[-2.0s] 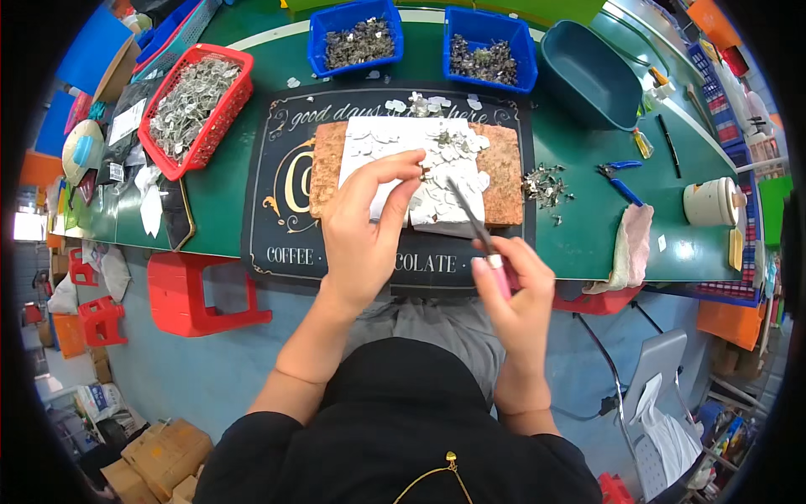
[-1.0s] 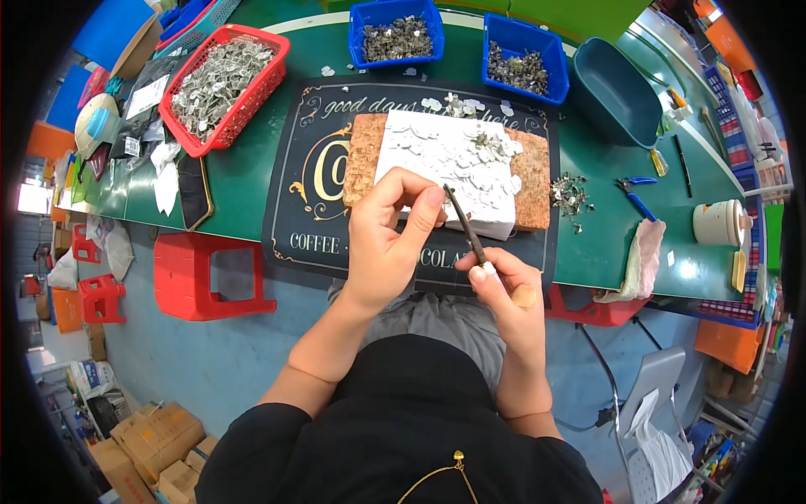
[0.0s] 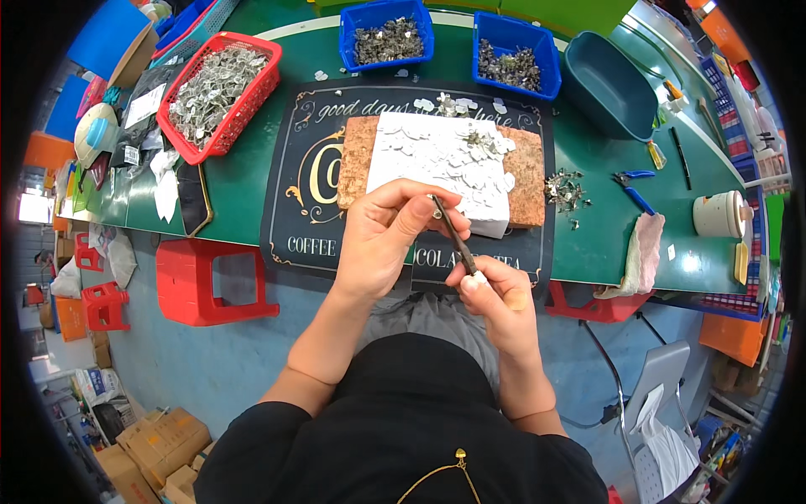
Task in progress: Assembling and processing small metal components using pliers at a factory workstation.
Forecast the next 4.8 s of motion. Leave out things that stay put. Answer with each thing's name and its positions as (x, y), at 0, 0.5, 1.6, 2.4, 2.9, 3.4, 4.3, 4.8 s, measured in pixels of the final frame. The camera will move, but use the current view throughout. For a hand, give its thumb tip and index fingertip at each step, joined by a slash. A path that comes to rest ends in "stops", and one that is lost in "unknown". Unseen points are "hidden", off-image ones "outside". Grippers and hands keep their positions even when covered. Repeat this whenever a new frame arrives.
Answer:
pink-handled pliers: (466, 256) (463, 259) (591, 224) (476, 245) (468, 247) (459, 251) (584, 226) (485, 240)
small metal clip: hidden hidden hidden (439, 183) (434, 191) (437, 200) hidden hidden
left hand: (424, 197)/(451, 198) (416, 195)/(444, 197) (464, 124)/(466, 113) (441, 191)/(424, 187) (421, 170)/(429, 194) (417, 175)/(444, 202) (463, 137)/(459, 130) (452, 191)/(435, 184)
right hand: (462, 280)/(450, 280) (461, 280)/(448, 283) (581, 240)/(589, 234) (470, 262)/(468, 248) (458, 267)/(457, 253) (453, 276)/(443, 279) (575, 240)/(582, 230) (472, 253)/(479, 242)

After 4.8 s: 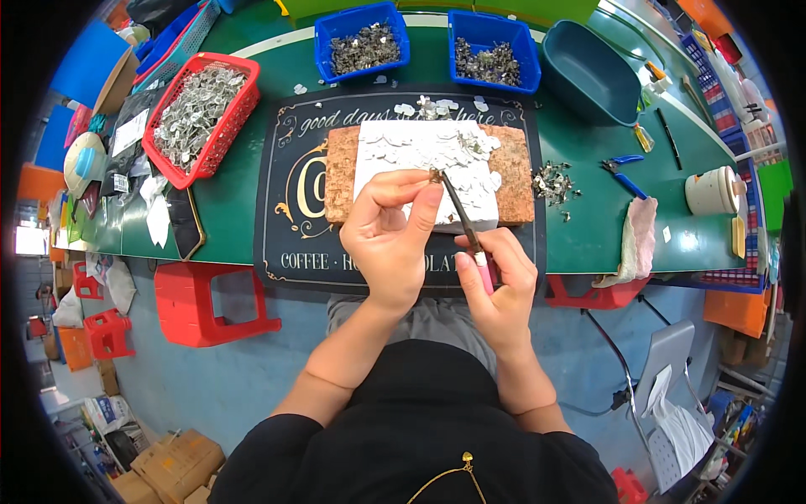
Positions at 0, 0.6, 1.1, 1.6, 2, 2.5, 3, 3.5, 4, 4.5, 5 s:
pink-handled pliers: (475, 242) (465, 248) (459, 251) (571, 223) (558, 224) (479, 246) (461, 247) (461, 249) (456, 253) (472, 256) (566, 229)
small metal clip: (436, 175) (428, 189) (439, 195) hidden hidden hidden hidden hidden hidden hidden hidden
small metal clip: hidden hidden hidden hidden hidden hidden (411, 189) (419, 201) (418, 207) hidden hidden
left hand: (436, 197)/(419, 191) (413, 185)/(422, 198) (416, 176)/(443, 197) (455, 145)/(453, 133) (452, 146)/(447, 137) (409, 160)/(396, 155) (407, 211)/(400, 198) (407, 191)/(417, 210) (405, 189)/(432, 199) (399, 188)/(400, 189) (407, 183)/(411, 170)
right hand: (463, 256)/(469, 244) (457, 261)/(455, 256) (469, 269)/(451, 291) (563, 235)/(564, 236) (538, 260)/(547, 224) (480, 273)/(467, 245) (455, 273)/(466, 245) (463, 273)/(456, 257) (464, 274)/(447, 269) (487, 273)/(462, 288) (562, 244)/(562, 234)

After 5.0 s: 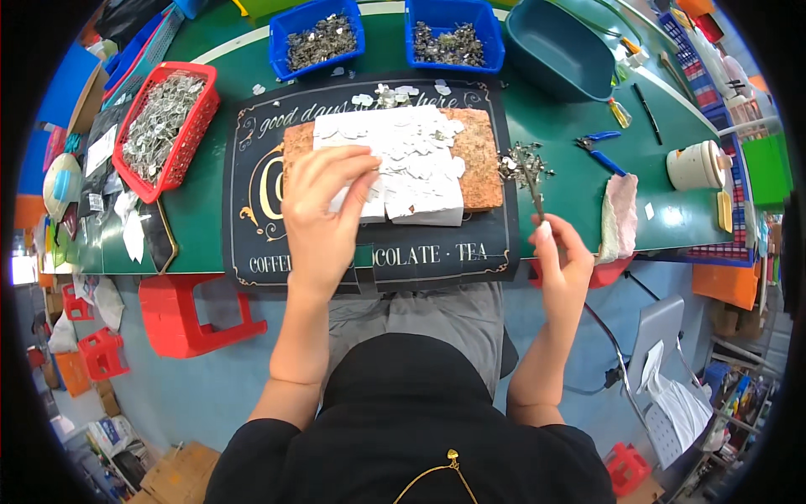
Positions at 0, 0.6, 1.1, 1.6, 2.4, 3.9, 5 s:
pink-handled pliers: (540, 213) (450, 245) (452, 247) (444, 253) (444, 250) (428, 231) (423, 242)
small metal clip: hidden (391, 190) (398, 199) (394, 206) (420, 193) hidden hidden
left hand: (366, 177)/(369, 164) (388, 212)/(386, 203) (385, 212)/(376, 188) (382, 204)/(394, 206) (401, 194)/(412, 182) (326, 177)/(343, 149) (353, 186)/(368, 202)
right hand: (537, 229)/(537, 217) (453, 269)/(453, 250) (456, 267)/(453, 255) (443, 274)/(444, 257) (472, 266)/(446, 294) (425, 254)/(429, 234) (417, 268)/(419, 245)

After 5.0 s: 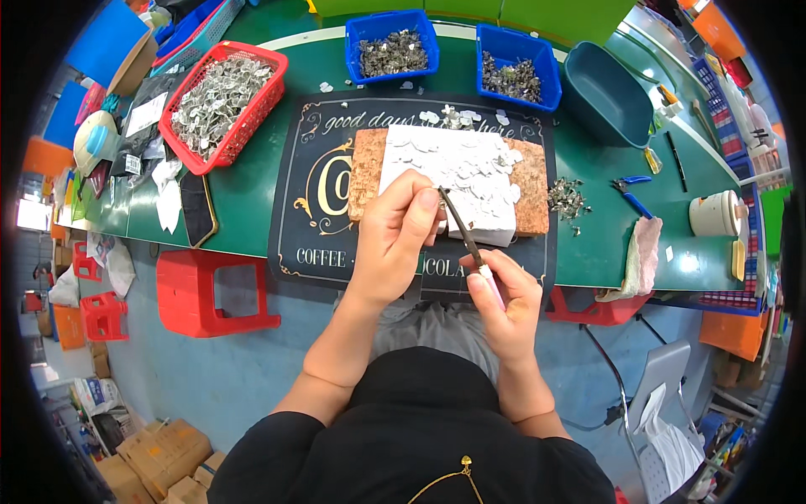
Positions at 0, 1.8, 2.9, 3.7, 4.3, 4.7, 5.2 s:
pink-handled pliers: (476, 255) (583, 239) (493, 263) (474, 268) (542, 274) (592, 236) (584, 230)
left hand: (429, 193)/(437, 210) (497, 159)/(500, 152) (428, 219)/(438, 210) (432, 209)/(455, 229) (461, 170)/(461, 173) (445, 118)/(448, 110) (419, 126)/(424, 121)
right hand: (468, 278)/(471, 258) (577, 251)/(584, 244) (487, 285)/(492, 269) (474, 291)/(468, 283) (546, 277)/(532, 279) (586, 244)/(591, 241) (571, 248)/(575, 233)

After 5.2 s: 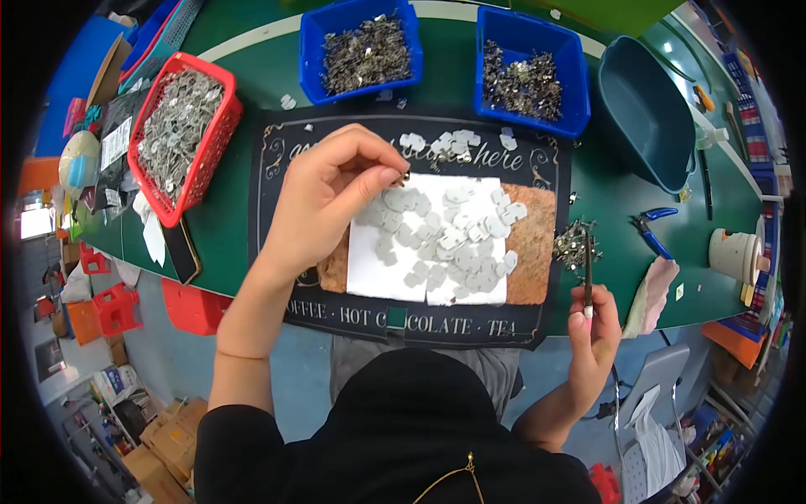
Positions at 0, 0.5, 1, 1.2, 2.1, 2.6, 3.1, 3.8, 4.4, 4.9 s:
pink-handled pliers: (588, 292) (488, 251) (471, 215) (467, 207) (489, 198) (469, 232) (468, 234) (484, 206) (528, 215) (507, 236)
small metal clip: (403, 179) (407, 274) (399, 247) (400, 241) (402, 243) (385, 245) (391, 256) (401, 245) (443, 252) (439, 298)
left hand: (394, 175)/(400, 167) (388, 272)/(387, 250) (380, 248)/(377, 227) (393, 255)/(387, 229) (379, 250)/(396, 230) (375, 202)/(399, 236) (371, 199)/(376, 264) (381, 225)/(392, 251) (412, 223)/(394, 224) (438, 288)/(421, 277)
right hand: (569, 313)/(578, 291) (435, 290)/(456, 262) (409, 250)/(432, 231) (405, 246)/(431, 221) (403, 265)/(448, 216) (396, 261)/(434, 245) (401, 273)/(438, 256) (400, 259)/(440, 231) (450, 249)/(488, 226) (438, 279)/(462, 249)

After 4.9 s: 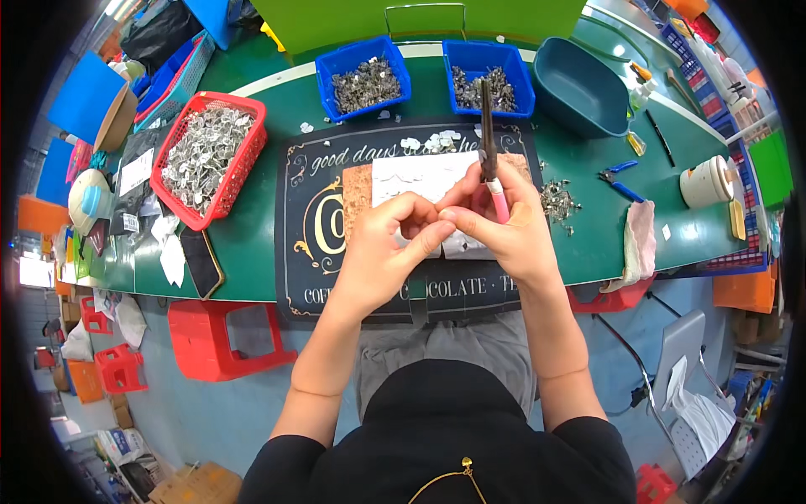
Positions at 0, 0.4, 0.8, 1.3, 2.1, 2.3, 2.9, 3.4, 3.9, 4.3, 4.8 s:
pink-handled pliers: (490, 168) (521, 224) (490, 300) (483, 301) (471, 304) (578, 252) (523, 280) (450, 279) (443, 287) (442, 294) (450, 287)
small metal clip: (452, 236) (454, 263) (439, 253) (443, 257) (445, 265) hidden hidden hidden hidden hidden hidden
small metal clip: hidden hidden hidden hidden hidden hidden (429, 202) (406, 231) (405, 244) (406, 255) (423, 245)
left hand: (450, 228)/(434, 229) (445, 258)/(446, 263) (435, 255)/(440, 260) (433, 255)/(444, 259) (424, 256)/(442, 260) (406, 215)/(409, 198) (426, 216)/(416, 214) (401, 240)/(398, 245) (385, 236)/(407, 245) (380, 248)/(413, 253) (405, 233)/(429, 231)
right hand: (448, 212)/(461, 189) (493, 250)/(498, 239) (481, 312)/(482, 304) (475, 316)/(474, 311) (485, 326)/(474, 340) (563, 268)/(563, 268) (511, 292)/(511, 270) (445, 297)/(449, 282) (444, 308)/(434, 307) (443, 318)/(432, 317) (472, 308)/(450, 323)

